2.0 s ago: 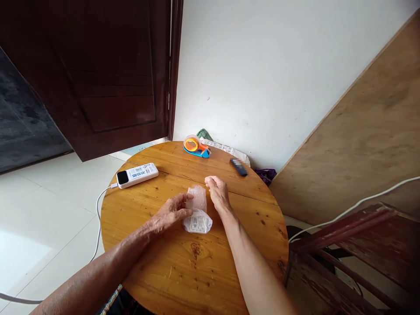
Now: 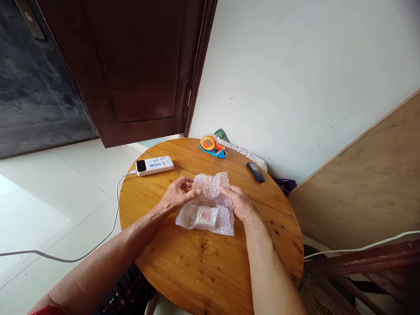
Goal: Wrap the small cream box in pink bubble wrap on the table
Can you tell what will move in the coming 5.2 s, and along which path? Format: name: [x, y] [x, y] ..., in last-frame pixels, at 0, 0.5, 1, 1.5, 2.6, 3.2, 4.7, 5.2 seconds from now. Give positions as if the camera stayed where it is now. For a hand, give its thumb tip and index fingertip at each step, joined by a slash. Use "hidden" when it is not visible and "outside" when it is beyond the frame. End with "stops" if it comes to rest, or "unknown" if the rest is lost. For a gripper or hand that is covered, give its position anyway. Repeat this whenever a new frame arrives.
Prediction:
pink bubble wrap sheet: [207, 205] [205, 201] [204, 203] [209, 204] [201, 221] [195, 216] stops
small cream box: [206, 217] [206, 217] [206, 217] [206, 217] [206, 217] [206, 217] [253, 224] [194, 222]
left hand: [200, 191]/[194, 183] [186, 184]/[184, 176] [199, 205]/[200, 190] [196, 223]/[200, 221] [187, 247]/[198, 214] [188, 244]/[193, 209] [190, 296]/[196, 255] [192, 297]/[199, 252]
right hand: [219, 188]/[217, 191] [224, 188]/[228, 195] [228, 194]/[232, 200] [229, 196]/[233, 201] [254, 224]/[263, 207] [260, 235]/[262, 222] [252, 219]/[260, 210] [199, 227]/[200, 211]

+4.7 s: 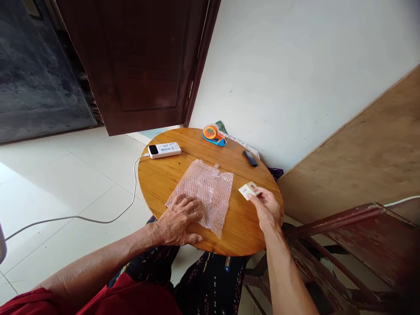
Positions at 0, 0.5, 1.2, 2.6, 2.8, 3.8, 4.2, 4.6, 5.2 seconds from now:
pink bubble wrap sheet: [203, 194] [203, 194] [204, 185] [208, 186] [209, 187] [210, 183] [206, 183] [204, 182] [207, 180]
small cream box: [249, 191] [205, 192] [206, 194] [209, 195] [210, 196] hidden hidden hidden hidden
left hand: [203, 241]/[204, 217] [204, 241]/[207, 214] [192, 225]/[197, 216] [208, 191]/[204, 192] [205, 192]/[205, 188] [206, 190]/[209, 187] [190, 182]/[193, 176] [187, 186]/[181, 177] [198, 184]/[195, 183]
right hand: [248, 191]/[254, 185] [206, 198]/[206, 186] [208, 201]/[207, 188] [217, 192]/[220, 196] [220, 190]/[222, 195] [209, 202]/[206, 197] [208, 202]/[203, 195] [208, 199]/[202, 192] [208, 196]/[200, 178]

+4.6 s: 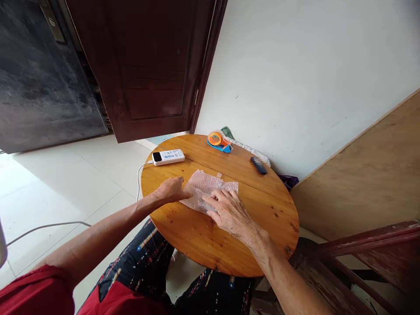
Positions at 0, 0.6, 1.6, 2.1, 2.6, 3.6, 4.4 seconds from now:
pink bubble wrap sheet: [207, 191] [211, 189] [222, 197] [215, 190] [214, 188] [215, 194] [214, 195]
left hand: [189, 195]/[183, 185] [200, 194]/[197, 192] [211, 205]/[209, 207] [215, 204]/[213, 205] [217, 206]/[215, 187] [209, 212]/[220, 187] [210, 211]/[222, 204]
right hand: [210, 210]/[204, 202] [211, 207]/[202, 187] [227, 206]/[240, 196] [218, 196]/[220, 187] [221, 205]/[215, 186] [233, 198]/[232, 190] [226, 189]/[223, 184]

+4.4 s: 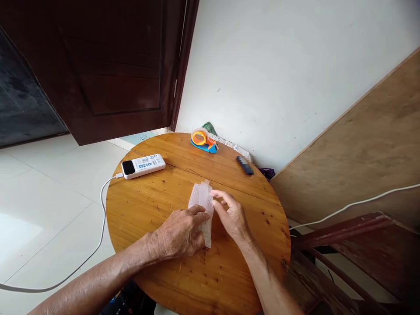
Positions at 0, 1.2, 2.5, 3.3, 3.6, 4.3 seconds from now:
pink bubble wrap sheet: [202, 210] [203, 206] [201, 215] [199, 220] [198, 210] [197, 210]
left hand: [199, 234]/[212, 222] [194, 231]/[205, 216] [193, 222]/[199, 220] [197, 225]/[200, 212] [197, 206]/[192, 209] [199, 206]/[200, 198]
right hand: [214, 199]/[211, 194] [207, 191]/[209, 195] [209, 215]/[204, 218] [208, 226]/[197, 220] [201, 206]/[201, 193] [202, 212]/[197, 205]

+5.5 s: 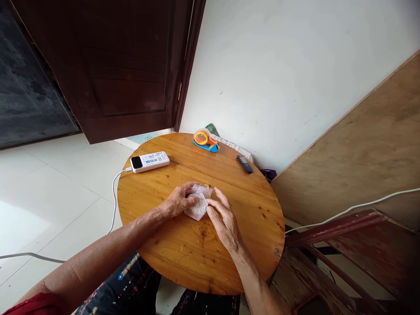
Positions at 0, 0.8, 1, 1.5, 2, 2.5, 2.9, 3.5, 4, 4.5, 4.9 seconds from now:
left hand: [202, 200]/[202, 187] [202, 198]/[198, 180] [202, 198]/[197, 179] [202, 204]/[200, 179] [203, 201]/[198, 178] [202, 195]/[200, 179] [201, 197]/[200, 179] [198, 195]/[203, 186] [199, 196]/[201, 195] [199, 195]/[201, 194] [193, 192]/[194, 182]
right hand: [210, 206]/[205, 202] [202, 209]/[205, 194] [199, 208]/[201, 195] [203, 199]/[202, 202] [207, 188]/[205, 192] [206, 193]/[201, 194] [208, 194]/[202, 193] [205, 206]/[202, 196] [204, 206]/[198, 199] [217, 204]/[214, 196] [215, 204]/[214, 196]

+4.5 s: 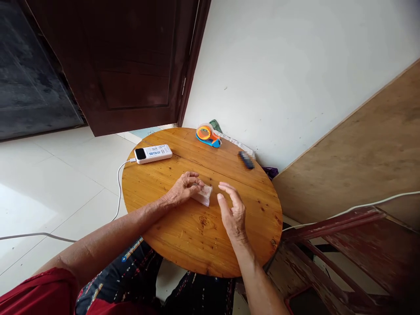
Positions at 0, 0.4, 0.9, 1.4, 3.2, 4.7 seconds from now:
pink bubble wrap sheet: [203, 194] [201, 192] [201, 193] [205, 193] [206, 191] [199, 213]
left hand: [200, 187]/[203, 186] [194, 184]/[195, 175] [198, 194]/[200, 174] [205, 197]/[207, 182] [196, 173]/[192, 176] unknown
right hand: [218, 195]/[215, 188] [215, 195]/[215, 187] [214, 182]/[209, 182] [227, 170]/[223, 173] [227, 175]/[222, 180] [226, 181]/[226, 180]

